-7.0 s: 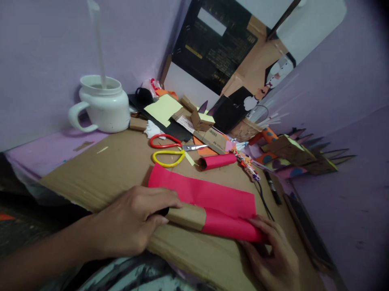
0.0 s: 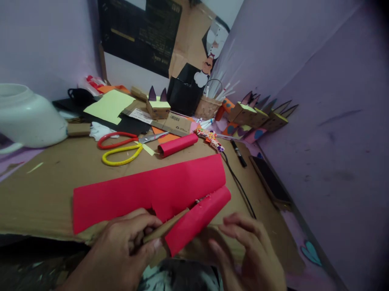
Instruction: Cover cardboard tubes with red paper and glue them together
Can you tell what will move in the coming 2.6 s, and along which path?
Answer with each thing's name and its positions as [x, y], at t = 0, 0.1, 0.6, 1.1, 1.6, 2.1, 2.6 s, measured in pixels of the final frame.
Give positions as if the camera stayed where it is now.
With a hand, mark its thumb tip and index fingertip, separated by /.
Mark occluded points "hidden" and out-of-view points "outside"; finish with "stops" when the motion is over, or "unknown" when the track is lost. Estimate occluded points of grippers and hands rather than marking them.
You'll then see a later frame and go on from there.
red paper sheet: [159, 196] [161, 196] [160, 197] [167, 195] [169, 196] [178, 195] [176, 192]
brown cardboard tube: [179, 222] [178, 224] [190, 227] [203, 218] [203, 213] [195, 220] [181, 224]
left hand: [159, 237]/[163, 236] [162, 238]/[164, 237] [171, 256]/[179, 235] [173, 243]/[180, 231] [156, 237]/[164, 215] [155, 231]/[170, 202] [150, 177]/[156, 168]
right hand: [215, 239]/[213, 232] [197, 263]/[205, 261] [203, 256]/[192, 265] [199, 255]/[191, 268] [228, 217]/[229, 192] [217, 230]/[215, 208] [172, 242]/[166, 208]

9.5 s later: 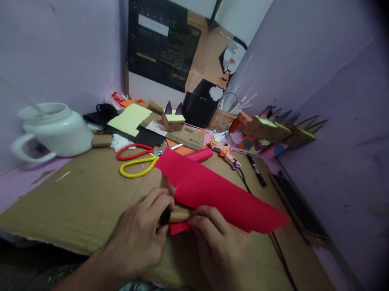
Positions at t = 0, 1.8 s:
red paper sheet: [210, 192] [204, 199]
brown cardboard tube: [198, 218] [207, 220]
left hand: [159, 222]/[172, 214] [173, 212]/[174, 208]
right hand: [199, 221]/[189, 223] [309, 193]/[306, 183]

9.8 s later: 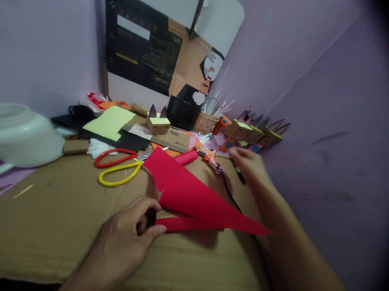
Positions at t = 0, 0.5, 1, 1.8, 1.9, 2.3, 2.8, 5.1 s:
red paper sheet: [191, 198] [192, 199] [193, 197] [185, 189] [184, 189] [183, 189] [185, 188] [175, 235]
brown cardboard tube: [187, 221] [189, 223] [191, 220] [194, 212] [193, 212] stops
left hand: [159, 223]/[156, 215] [161, 223]/[156, 215] [161, 221]/[157, 211] [163, 212]/[160, 208] [162, 213]/[159, 204] [152, 220]/[162, 209] [164, 177]/[169, 179] [167, 236]/[178, 221]
right hand: [232, 152]/[228, 156] [230, 233]/[254, 215] [189, 253]/[180, 253] [175, 228]/[166, 211] [175, 227]/[166, 210] [170, 225]/[166, 207] [169, 226]/[165, 210] [177, 204]/[177, 187]

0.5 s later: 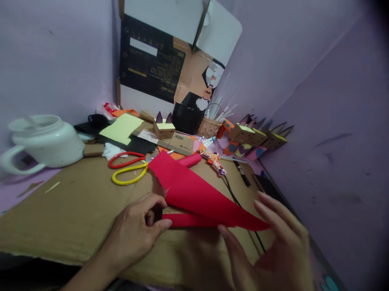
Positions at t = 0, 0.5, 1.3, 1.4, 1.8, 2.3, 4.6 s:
red paper sheet: [196, 196] [197, 194] [189, 187] [189, 186] [187, 187] [189, 185] [180, 228]
brown cardboard tube: [193, 218] [195, 215] [197, 208] stops
left hand: [167, 217]/[163, 210] [168, 215]/[164, 207] [169, 206]/[166, 204] [168, 207]/[165, 200] [159, 213]/[169, 204] [170, 175]/[175, 177] [173, 227]/[183, 215]
right hand: [229, 223]/[249, 205] [193, 242]/[184, 241] [181, 221]/[172, 206] [180, 219]/[172, 205] [176, 218]/[172, 203] [174, 218]/[171, 205] [182, 201]/[182, 185]

